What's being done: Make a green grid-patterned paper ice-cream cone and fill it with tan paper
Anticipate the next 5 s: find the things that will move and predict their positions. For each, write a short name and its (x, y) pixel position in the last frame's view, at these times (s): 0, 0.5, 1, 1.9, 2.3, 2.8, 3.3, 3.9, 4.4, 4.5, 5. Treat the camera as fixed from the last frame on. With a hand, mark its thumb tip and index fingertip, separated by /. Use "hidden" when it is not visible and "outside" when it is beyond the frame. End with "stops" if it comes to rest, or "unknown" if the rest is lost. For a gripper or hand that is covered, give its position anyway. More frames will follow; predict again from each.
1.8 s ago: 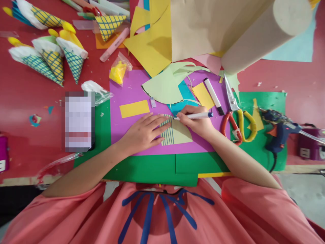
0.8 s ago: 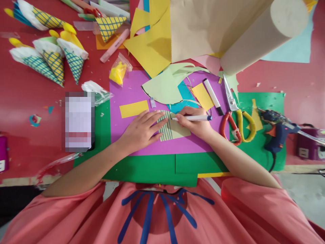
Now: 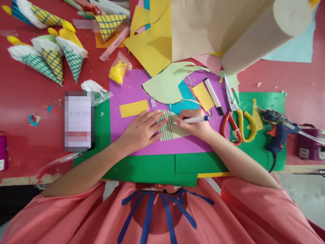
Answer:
white marker with blue end: (193, 120) (209, 120) (202, 117) (193, 122) (192, 123) (190, 125) (196, 120) (197, 115) stops
left hand: (161, 132)/(169, 120) (160, 132)/(168, 119) (160, 131)/(168, 118) (160, 131)/(167, 118) (161, 131)/(167, 118) (161, 131)/(167, 118) (160, 131)/(167, 118) (161, 136)/(171, 128) stops
right hand: (175, 118)/(182, 126) (191, 114)/(183, 119) (185, 113)/(183, 117) (174, 121)/(181, 127) (174, 124)/(184, 129) (173, 129)/(186, 132) (176, 122)/(186, 128) (178, 112)/(183, 119) (178, 112)/(183, 119) (178, 112)/(183, 120) (178, 115)/(185, 122)

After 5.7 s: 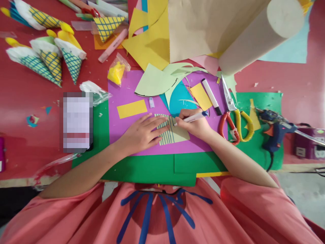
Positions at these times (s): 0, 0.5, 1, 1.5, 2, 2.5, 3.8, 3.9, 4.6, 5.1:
white marker with blue end: (192, 118) (199, 115) (193, 118) (193, 119) (191, 122) (194, 118) (198, 115) (199, 113) (191, 117) (191, 117)
light green fan-shaped paper with drawn stripes: (169, 130) (169, 128) (168, 127) (168, 127) (168, 126) hidden (166, 123) (166, 126) stops
right hand: (176, 118)/(184, 125) (179, 113)/(186, 121) (176, 116)/(182, 124) (176, 121)/(184, 127) (175, 124)/(187, 129) (176, 119)/(186, 125) (178, 117)/(185, 124) (179, 111)/(182, 117) (175, 114)/(175, 117) (175, 115)/(176, 119)

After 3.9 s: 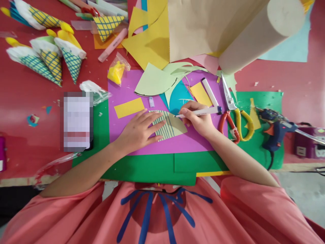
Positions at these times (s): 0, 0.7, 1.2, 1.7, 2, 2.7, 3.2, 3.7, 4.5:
white marker with blue end: (199, 112) (191, 116) (191, 117) (191, 117) (192, 118) (191, 117) (191, 118) (192, 120) (191, 122)
right hand: (179, 110)/(181, 116) (175, 113)/(175, 117) (175, 114)/(176, 118) (175, 116)/(178, 122) (175, 118)/(180, 124) (176, 114)/(178, 121) (175, 117)/(178, 123) (175, 120)/(183, 127) (177, 124)/(185, 130)

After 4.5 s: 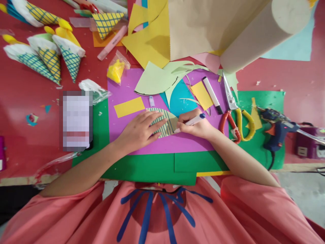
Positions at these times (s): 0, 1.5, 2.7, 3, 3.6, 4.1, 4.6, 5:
left hand: (159, 132)/(167, 120) (159, 136)/(168, 127) (159, 134)/(172, 126) (159, 134)/(168, 123) (159, 130)/(166, 118) (158, 130)/(167, 121) stops
right hand: (178, 124)/(186, 130) (176, 114)/(176, 116) (175, 115)/(176, 118) (175, 116)/(177, 121) (177, 113)/(177, 116) (174, 115)/(174, 118) (174, 118)/(178, 124) (174, 121)/(180, 127)

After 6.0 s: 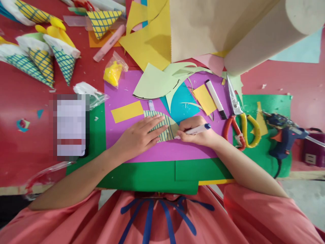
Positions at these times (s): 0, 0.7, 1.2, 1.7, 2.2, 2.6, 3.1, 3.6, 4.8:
white marker with blue end: (194, 131) (199, 122) (196, 121) (194, 121) (195, 122) (196, 123) (197, 124) (197, 125) (196, 128)
right hand: (175, 132)/(187, 138) (180, 119)/(183, 126) (178, 118)/(178, 121) (177, 117)/(178, 121) (178, 119)/(179, 124) (178, 120)/(182, 127) (177, 122)/(184, 130) (175, 126)/(187, 133) (176, 129)/(190, 136)

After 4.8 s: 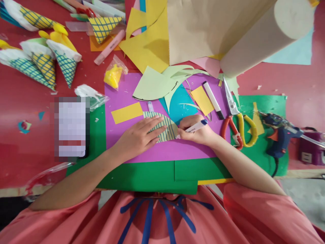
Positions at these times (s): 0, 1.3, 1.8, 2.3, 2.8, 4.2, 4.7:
right hand: (175, 129)/(188, 136) (175, 122)/(174, 125) (175, 123)/(178, 130) (175, 126)/(183, 134) (173, 130)/(186, 137) (177, 120)/(179, 128) (177, 121)/(181, 128)

